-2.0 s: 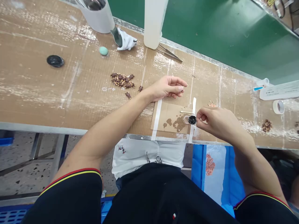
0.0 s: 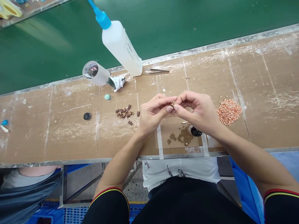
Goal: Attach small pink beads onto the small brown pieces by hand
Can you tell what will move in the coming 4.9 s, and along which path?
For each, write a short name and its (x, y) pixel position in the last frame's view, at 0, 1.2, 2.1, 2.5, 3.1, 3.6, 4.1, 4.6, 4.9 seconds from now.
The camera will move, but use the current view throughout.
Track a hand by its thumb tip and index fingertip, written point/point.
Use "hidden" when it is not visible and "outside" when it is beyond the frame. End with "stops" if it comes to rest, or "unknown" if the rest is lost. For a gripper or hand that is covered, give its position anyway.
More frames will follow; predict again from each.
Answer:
left hand: (174, 109)/(177, 99) (173, 106)/(175, 96) (175, 106)/(175, 100) (174, 108)/(176, 101) (175, 107)/(177, 105) (174, 108)/(175, 109) (175, 110)/(175, 111) (175, 109)/(178, 109) (175, 109)/(178, 109)
right hand: (172, 107)/(175, 110) (173, 107)/(170, 111) (168, 109)/(178, 110) (170, 107)/(178, 108) (179, 107)/(183, 109) (179, 110)/(182, 112) stops

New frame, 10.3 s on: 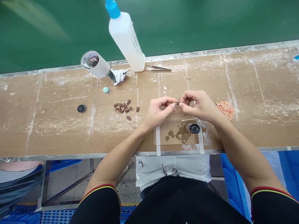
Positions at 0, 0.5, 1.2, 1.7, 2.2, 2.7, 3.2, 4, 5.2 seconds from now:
small brown piece: (177, 103) (177, 103) (184, 91) (257, 96) (264, 98) (273, 100) stops
small brown piece: hidden hidden hidden hidden (135, 93) (170, 100) (174, 102) (176, 100) (167, 99)
left hand: (177, 106)/(178, 106) (176, 107)/(178, 107) (131, 99)/(126, 99) (129, 101)/(129, 103) (140, 98)/(140, 96) (175, 103)/(172, 101) (180, 100)/(173, 102) (178, 100)/(176, 98) (170, 96)/(169, 91)
right hand: (179, 107)/(183, 108) (178, 107)/(183, 108) (185, 95)/(188, 98) (252, 95)/(256, 102) (272, 87)/(273, 95) (178, 97)/(180, 97) (171, 106)/(175, 105) (174, 101)/(178, 103) (217, 99)/(217, 102)

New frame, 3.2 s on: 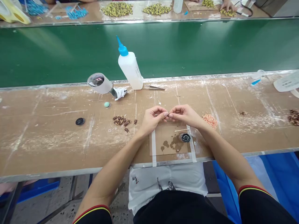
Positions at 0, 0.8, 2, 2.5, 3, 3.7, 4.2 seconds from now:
small brown piece: (168, 115) (170, 113) (162, 112) (161, 113) (159, 116) (162, 116) (162, 112)
left hand: (172, 113)/(167, 115) (171, 114)/(170, 112) (165, 110)/(164, 106) (162, 115)/(164, 108) (160, 119)/(165, 112) (161, 117)/(165, 111) (163, 113)/(164, 107)
right hand: (166, 118)/(169, 117) (168, 114)/(171, 116) (204, 112)/(203, 115) (204, 113)/(204, 115) (204, 114)/(205, 114) (204, 111)/(204, 114) (205, 110)/(202, 111)

